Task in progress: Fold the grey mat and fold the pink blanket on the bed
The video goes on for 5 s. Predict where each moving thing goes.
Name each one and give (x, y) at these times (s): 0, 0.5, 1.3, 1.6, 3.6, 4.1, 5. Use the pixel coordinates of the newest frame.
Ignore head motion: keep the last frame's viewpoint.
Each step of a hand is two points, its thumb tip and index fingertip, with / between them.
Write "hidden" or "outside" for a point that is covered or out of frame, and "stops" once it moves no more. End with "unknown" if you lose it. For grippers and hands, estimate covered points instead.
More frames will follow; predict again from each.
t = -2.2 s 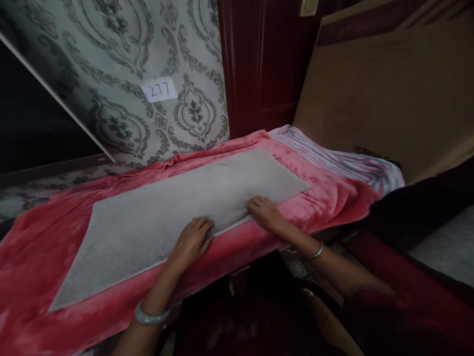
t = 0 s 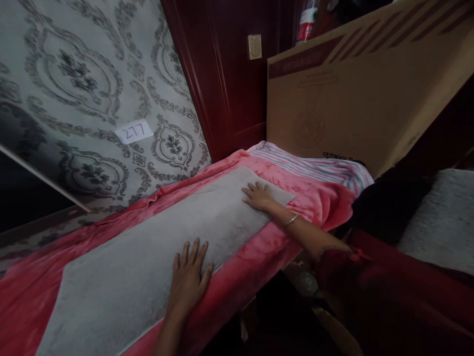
grey mat: (181, 235) (181, 235) (181, 235) (181, 235) (212, 231) (198, 236) (174, 245)
left hand: (206, 264)/(206, 244) (206, 267)/(206, 246) (229, 196)/(224, 189) (221, 195)/(215, 189) (83, 260)/(86, 268) (63, 346)/(65, 352) (49, 355)/outside
right hand: (242, 200)/(241, 190) (238, 190)/(238, 183) (238, 191)/(235, 184) (233, 183)/(232, 177) unknown

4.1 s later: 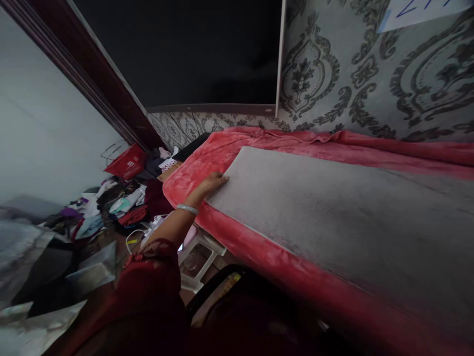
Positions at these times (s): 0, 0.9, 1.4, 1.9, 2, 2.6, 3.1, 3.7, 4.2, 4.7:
grey mat: (355, 210) (338, 196) (310, 183) (306, 180) (309, 183) (340, 214) (361, 215) (361, 215) (361, 215) (369, 211)
left hand: (227, 178)/(226, 180) (224, 176)/(223, 183) (223, 177)/(225, 180) (223, 176)/(223, 176) (223, 176)/(223, 175) (228, 173)/(226, 174) (275, 187)/(276, 169) (283, 195)/(287, 178) (351, 266)/(358, 260) (343, 250)/(347, 254)

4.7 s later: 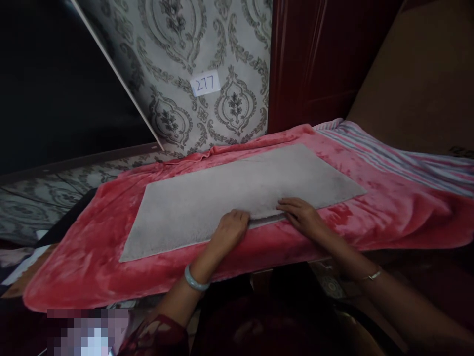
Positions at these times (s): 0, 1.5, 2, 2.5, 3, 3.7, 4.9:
left hand: (244, 220)/(248, 221) (227, 216)/(224, 199) (170, 215)/(162, 204) (161, 215)/(146, 211) (170, 206)/(164, 201) (165, 189)/(158, 185) (196, 179)/(188, 173)
right hand: (284, 210)/(273, 208) (281, 176)/(280, 167) stops

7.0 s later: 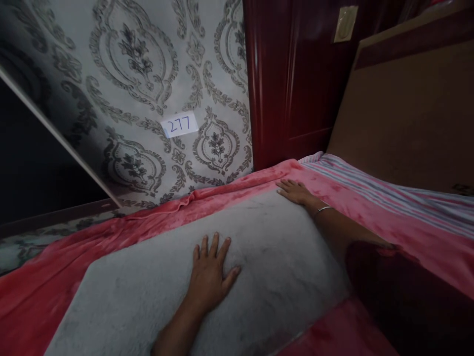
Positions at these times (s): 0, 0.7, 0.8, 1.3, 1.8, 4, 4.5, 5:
grey mat: (221, 265) (221, 265) (221, 265) (221, 265) (221, 265) (225, 269) (232, 280) (258, 250)
left hand: (236, 267)/(229, 240) (235, 263)/(227, 238) (235, 263)/(228, 238) (239, 265)/(230, 238) (141, 263)/(138, 251) outside (53, 335)/(72, 318) (241, 271)/(236, 248)
right hand: (277, 190)/(276, 183) (311, 202)/(308, 194) (312, 205)/(311, 196) (305, 236)/(299, 218) (306, 238)/(300, 220) unknown

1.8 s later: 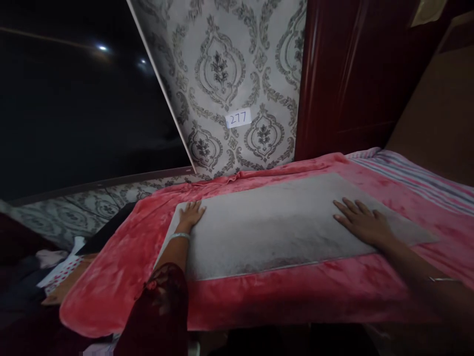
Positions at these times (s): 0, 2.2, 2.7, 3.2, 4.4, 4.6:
grey mat: (264, 223) (262, 220) (269, 219) (289, 213) (302, 215) (302, 215)
left hand: (205, 207)/(201, 201) (169, 236)/(170, 240) (180, 217)/(182, 216) (274, 221)/(271, 209) (249, 241)/(248, 229) (240, 245)/(238, 233)

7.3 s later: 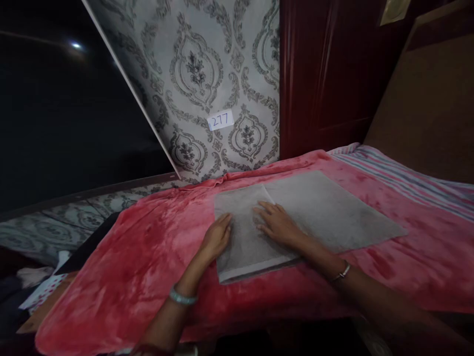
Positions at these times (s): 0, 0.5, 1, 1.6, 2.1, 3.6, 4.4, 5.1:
grey mat: (285, 216) (285, 216) (285, 216) (285, 216) (285, 216) (282, 217) (262, 221) (263, 222)
left hand: (229, 227)/(234, 216) (260, 201)/(261, 192) (262, 201)/(261, 191) (257, 188)/(262, 189) (258, 194)/(262, 189) (276, 220)/(277, 207) unknown
right hand: (260, 226)/(253, 211) (254, 245)/(244, 226) (262, 272)/(247, 249) (252, 216)/(245, 210) (259, 253)/(243, 235) (337, 186)/(333, 192) (261, 251)/(253, 242) (249, 263)/(242, 256)

